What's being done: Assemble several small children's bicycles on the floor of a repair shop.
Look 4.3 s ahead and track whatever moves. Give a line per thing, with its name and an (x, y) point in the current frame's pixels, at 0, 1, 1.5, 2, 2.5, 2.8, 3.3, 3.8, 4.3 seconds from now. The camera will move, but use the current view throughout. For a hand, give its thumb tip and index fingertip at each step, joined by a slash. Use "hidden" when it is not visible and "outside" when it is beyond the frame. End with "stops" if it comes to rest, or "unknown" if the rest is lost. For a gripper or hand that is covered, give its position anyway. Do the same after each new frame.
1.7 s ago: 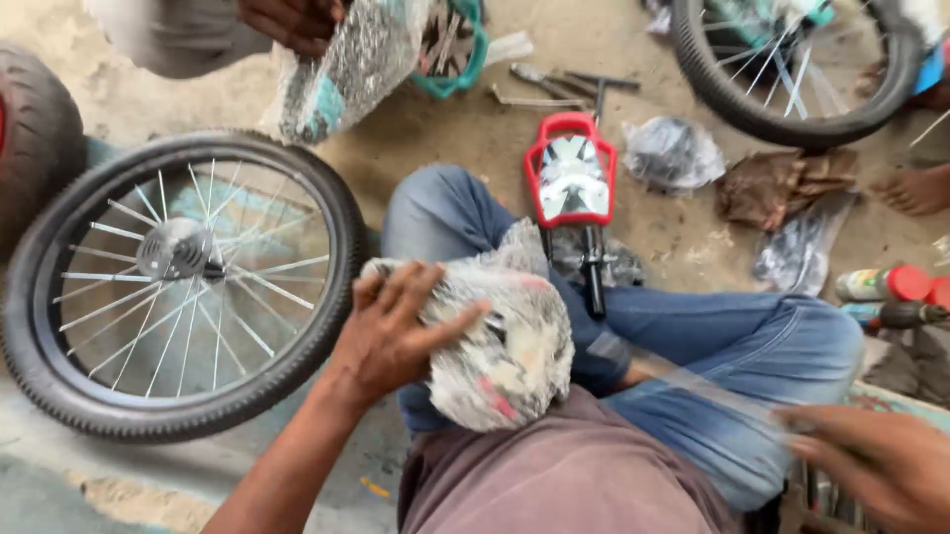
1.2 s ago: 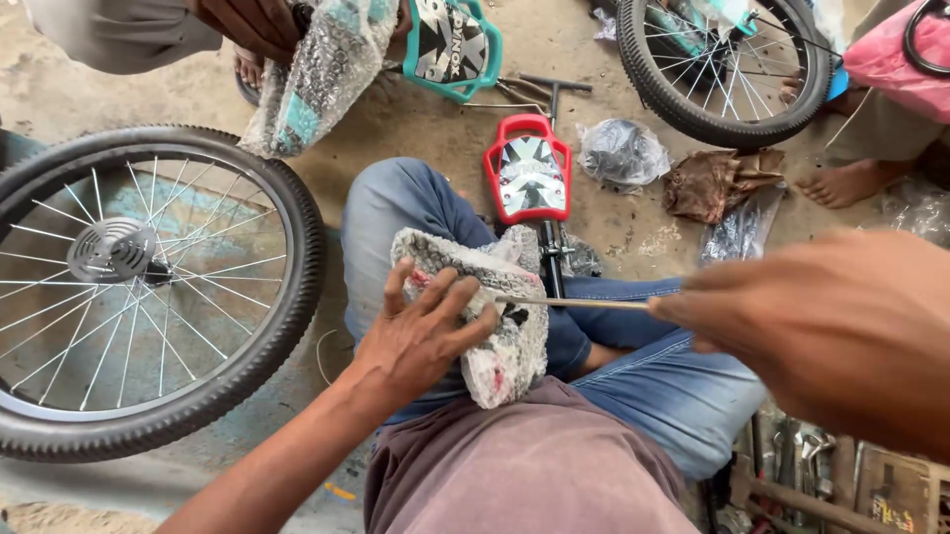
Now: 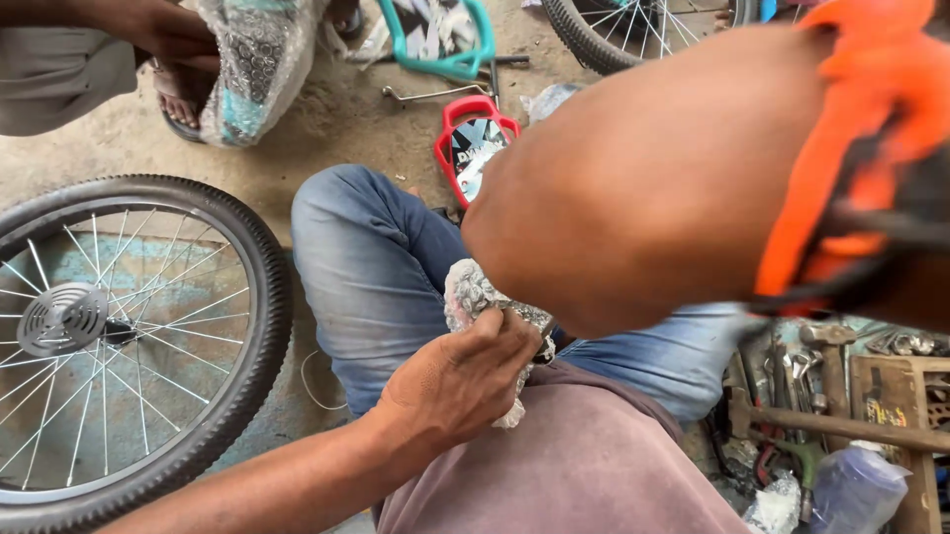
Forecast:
bubble-wrapped black and red saddle: (487, 309) (444, 289) (402, 285) (411, 273) (409, 283) stops
green-handled screwdriver: hidden (567, 366) (651, 185) (579, 194) stops
left hand: (485, 376)/(482, 342) (392, 321)/(436, 299) (373, 359)/(393, 322) (496, 378)/(471, 333) (465, 372)/(442, 331) (461, 345)/(436, 311) (441, 353)/(440, 346) (445, 360)/(444, 346) (456, 373)/(445, 364)
right hand: (911, 265)/(922, 258) (651, 449)/(606, 385) (718, 259)/(695, 209) (474, 303)/(468, 274) (461, 316)/(451, 298) (471, 287)/(447, 268) (496, 295)/(459, 279) (473, 335)/(462, 279) (470, 352)/(460, 285)

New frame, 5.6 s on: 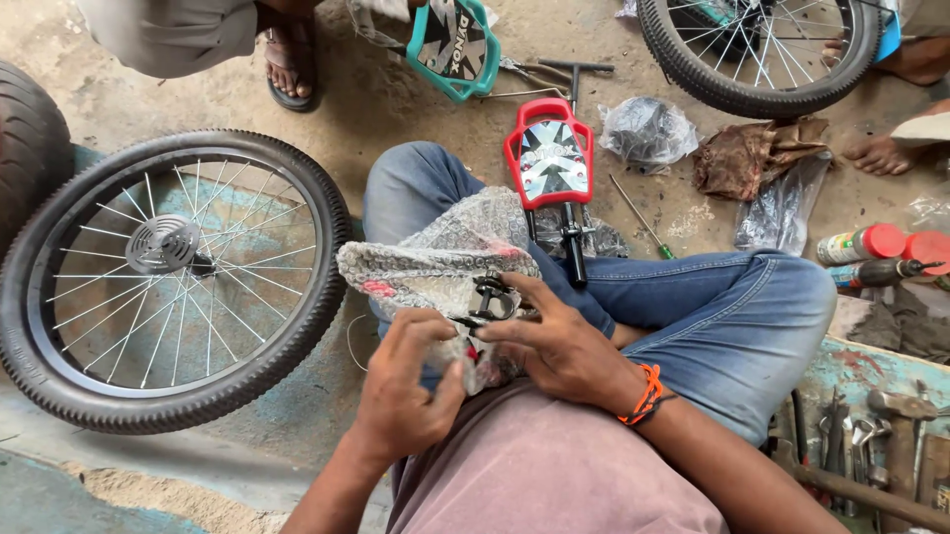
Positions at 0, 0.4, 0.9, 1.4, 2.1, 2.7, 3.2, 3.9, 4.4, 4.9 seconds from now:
bubble-wrapped black and red saddle: (445, 274) (447, 273) (446, 271) (442, 263) (654, 254) (714, 269) (690, 211) (563, 240) (588, 230) (591, 259)
red backrest with black seat post: (551, 160) (551, 160) (551, 160) (551, 160) (551, 160) (589, 148) (720, 126) (656, 190) (652, 170) (641, 193)
left hand: (454, 363)/(448, 336) (485, 386)/(460, 344) (478, 363)/(466, 344) (477, 350)/(462, 307) (602, 294)/(569, 245) (572, 241)/(551, 221) (590, 362)/(566, 252) (591, 379)/(556, 309) (599, 371)/(547, 293) (609, 377)/(575, 311)
right hand: (502, 354)/(481, 333) (513, 363)/(500, 346) (506, 340)/(520, 328) (488, 331)/(487, 278) (687, 299)/(707, 262) (748, 301)/(753, 276) (662, 270)/(699, 235) (565, 313)/(580, 287) (584, 315)/(593, 271) (591, 361)/(591, 311)

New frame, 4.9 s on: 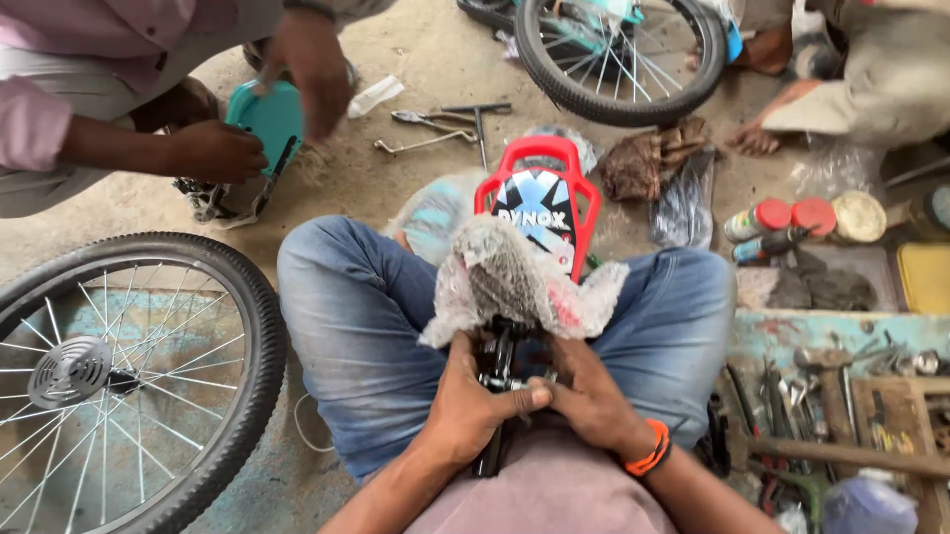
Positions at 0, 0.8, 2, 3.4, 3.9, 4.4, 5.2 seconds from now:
bubble-wrapped black and red saddle: (512, 282) (504, 281) (557, 323) (518, 284) (521, 328) (560, 304) (518, 308)
red backrest with black seat post: (537, 215) (546, 222) (586, 255) (585, 219) (560, 251) (347, 350) (366, 394)
left hand: (546, 393)/(508, 334) (517, 392)/(490, 320) (537, 437)/(525, 335) (458, 444)/(456, 352) (362, 314)/(402, 306) (405, 320)/(392, 303) (431, 370)/(425, 329)
right hand: (531, 379)/(526, 330) (531, 434)/(523, 336) (733, 211)/(610, 195) (507, 267)/(504, 248) (522, 335)/(509, 287) (457, 353)/(440, 302) (413, 396)/(395, 364)

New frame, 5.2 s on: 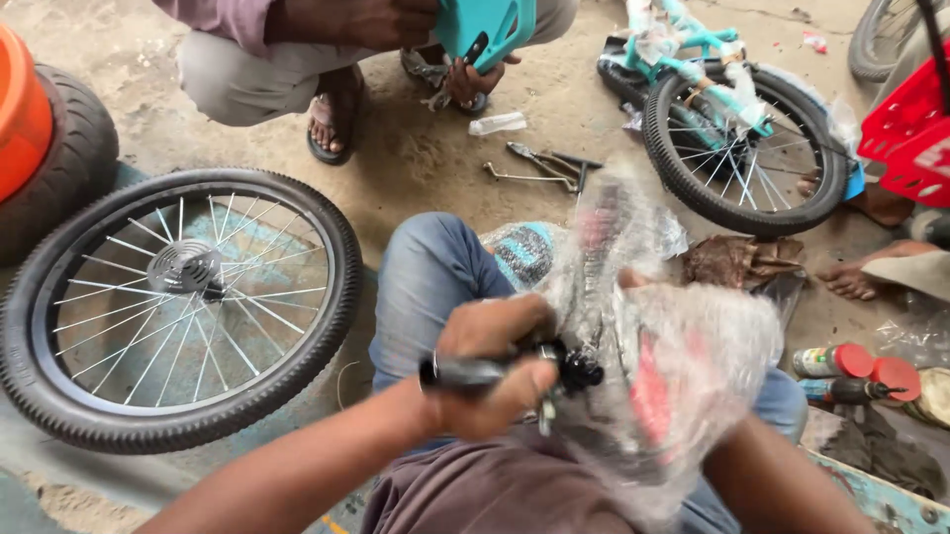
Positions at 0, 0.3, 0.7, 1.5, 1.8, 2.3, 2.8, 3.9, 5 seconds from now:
bubble-wrapped black and red saddle: (653, 349) (658, 349) (640, 318) (678, 244) (636, 258) (659, 258) (625, 342) (628, 287) (623, 300)
red backrest with black seat post: (482, 374) (485, 387) (488, 347) (585, 281) (575, 309) (602, 312) (670, 270) (691, 268) (704, 295)
small metal spanner: hidden hidden hidden hidden hidden hidden hidden (625, 287) (647, 297)
left hand: (545, 375)/(539, 338) (551, 369)/(547, 327) (555, 345)/(538, 289) (638, 250)/(635, 196) (605, 276)/(595, 223) (610, 277)/(616, 223) (607, 328)/(650, 328) (638, 283)/(607, 231) (661, 299)/(627, 255)
right hand: (535, 389)/(543, 355) (545, 376)/(556, 346) (637, 350)/(627, 275) (664, 231)/(649, 220) (653, 246)/(639, 242) outside (792, 528)/(798, 530) (646, 292)/(653, 269) (654, 294)/(649, 282)

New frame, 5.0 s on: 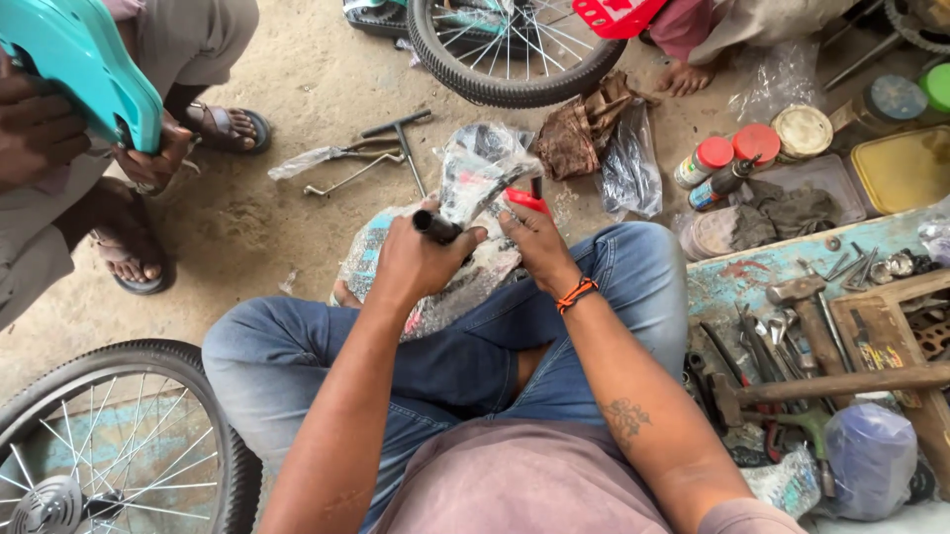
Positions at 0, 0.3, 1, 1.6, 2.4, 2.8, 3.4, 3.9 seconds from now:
bubble-wrapped black and red saddle: (472, 245) (474, 244) (448, 252) (456, 260) (451, 253) (463, 242) (470, 255) (461, 266)
red backrest with black seat post: (522, 200) (512, 190) (524, 205) (539, 216) (530, 211) (529, 209) (518, 219) (448, 218)
bent metal socket wrench: hidden hidden hidden hidden hidden hidden (860, 229) (559, 160)
long wooden-handled hammer: (831, 386) (831, 386) (831, 386) (880, 426) (829, 421) (829, 421) (829, 421) hidden
left hand: (484, 233)/(438, 209) (481, 238)/(450, 223) (453, 220)/(424, 218) (466, 200)/(424, 193) (451, 194)/(429, 195) (459, 197)/(428, 157) (471, 198)/(448, 214) (476, 209)/(450, 182)
right hand: (502, 215)/(497, 203) (503, 212)/(496, 220) (786, 346)/(790, 338) (770, 384)/(783, 383) (786, 365)/(798, 360) (790, 343)/(793, 348) (845, 251)/(842, 241) (507, 248)/(514, 248)

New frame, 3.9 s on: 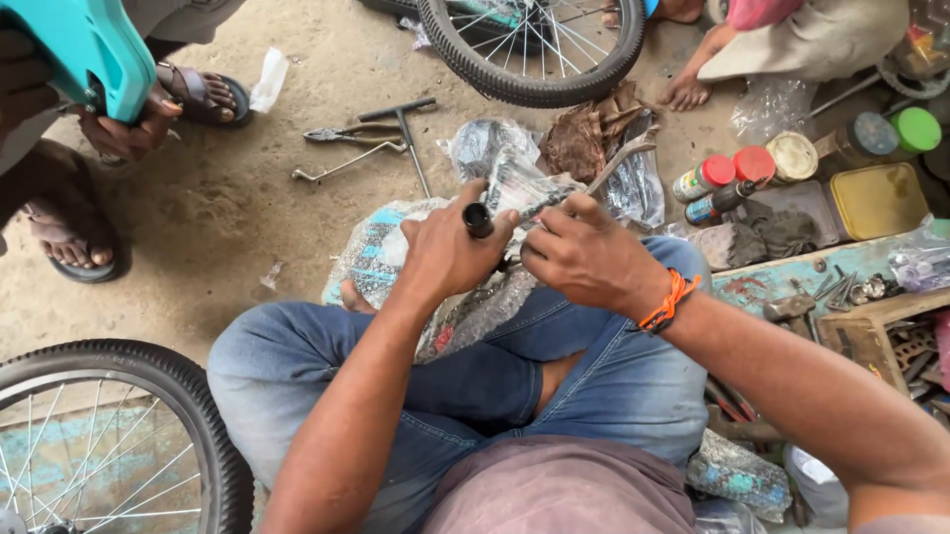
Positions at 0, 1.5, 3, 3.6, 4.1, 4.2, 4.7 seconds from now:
bubble-wrapped black and red saddle: (487, 274) (516, 277) (515, 285) (495, 265) stops
red backrest with black seat post: (478, 223) (572, 222) (503, 235) (562, 223) (568, 218) stops
bent metal socket wrench: (606, 175) (636, 199) (621, 184) (740, 230) hidden hidden hidden
left hand: (513, 217)/(481, 184) (546, 219)/(514, 244) (542, 230)/(514, 256) (471, 254)/(491, 236) (494, 213)/(469, 216) (493, 216)/(467, 216) (483, 215)/(465, 213)
right hand: (541, 260)/(546, 261) (585, 261)/(580, 248) (566, 267)/(562, 258) (657, 246)/(659, 250) (766, 393)/(764, 390) (782, 388)/(786, 387) (760, 415)/(764, 414)

